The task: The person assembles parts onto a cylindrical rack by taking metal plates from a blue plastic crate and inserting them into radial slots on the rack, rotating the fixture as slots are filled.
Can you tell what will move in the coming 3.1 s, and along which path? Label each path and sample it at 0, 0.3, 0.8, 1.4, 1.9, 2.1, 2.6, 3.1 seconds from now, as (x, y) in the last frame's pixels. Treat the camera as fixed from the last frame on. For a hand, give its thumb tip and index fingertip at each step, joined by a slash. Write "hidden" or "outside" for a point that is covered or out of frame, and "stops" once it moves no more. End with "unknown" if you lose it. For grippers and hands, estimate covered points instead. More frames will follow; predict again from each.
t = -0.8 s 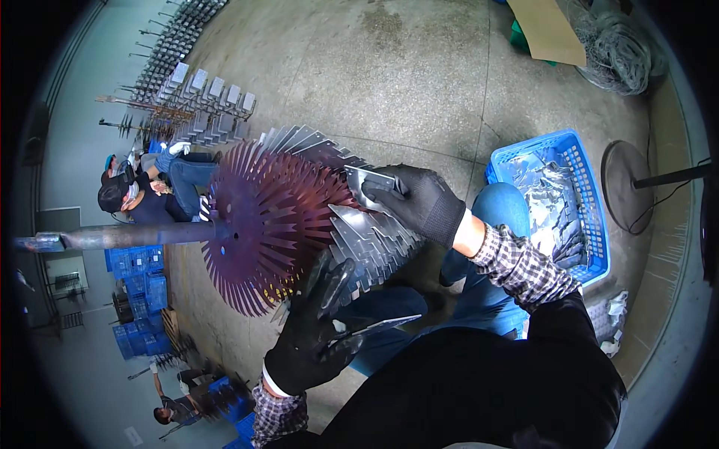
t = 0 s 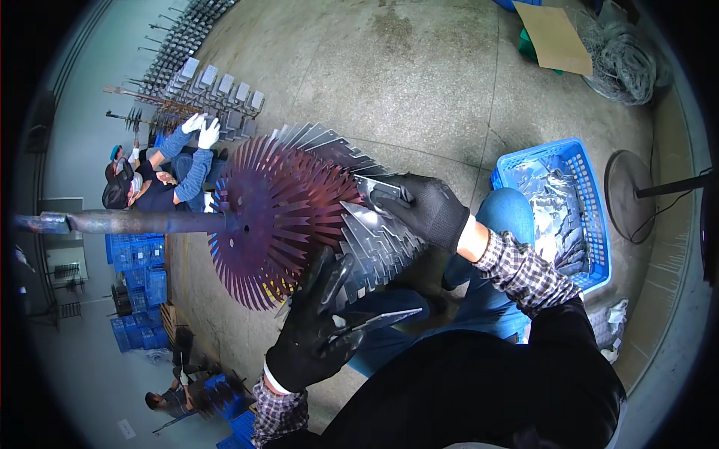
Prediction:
flat silver metal plate with corner holes: (382, 320) (384, 292) (393, 254) (415, 263) (398, 236) (398, 234) (405, 233) (408, 232)
left hand: (366, 332)/(360, 281) (363, 305)/(357, 295) (371, 277)/(369, 266) (389, 282)/(386, 275) (380, 256)/(380, 250) (383, 245)/(376, 249) (383, 240)/(379, 251) (387, 240)/(384, 251)
right hand: (387, 208)/(391, 195) (386, 209)/(383, 192) (386, 206)/(373, 187) (388, 207)/(375, 184) (395, 217)/(374, 187) (396, 220)/(374, 188) (392, 220)/(369, 184) (395, 223)/(366, 186)

